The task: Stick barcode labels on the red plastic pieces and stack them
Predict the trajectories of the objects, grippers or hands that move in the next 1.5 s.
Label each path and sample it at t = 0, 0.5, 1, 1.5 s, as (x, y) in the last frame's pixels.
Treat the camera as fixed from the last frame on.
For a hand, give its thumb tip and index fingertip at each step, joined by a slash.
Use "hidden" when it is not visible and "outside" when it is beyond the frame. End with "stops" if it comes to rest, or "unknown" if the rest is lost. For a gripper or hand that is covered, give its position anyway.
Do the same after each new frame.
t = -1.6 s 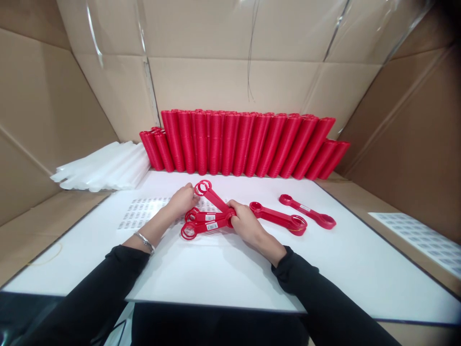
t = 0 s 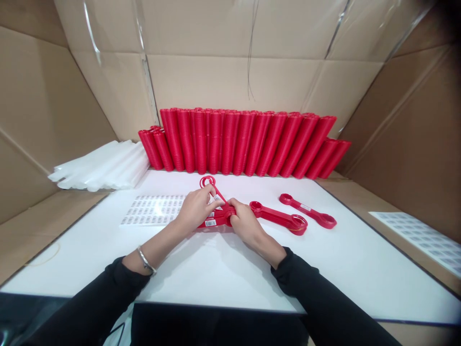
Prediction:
white barcode label: (218, 201) (218, 200) (209, 216) (213, 214)
left hand: (222, 199)/(215, 198) (201, 183)/(203, 180) (195, 194)/(195, 194) (199, 194)/(197, 196)

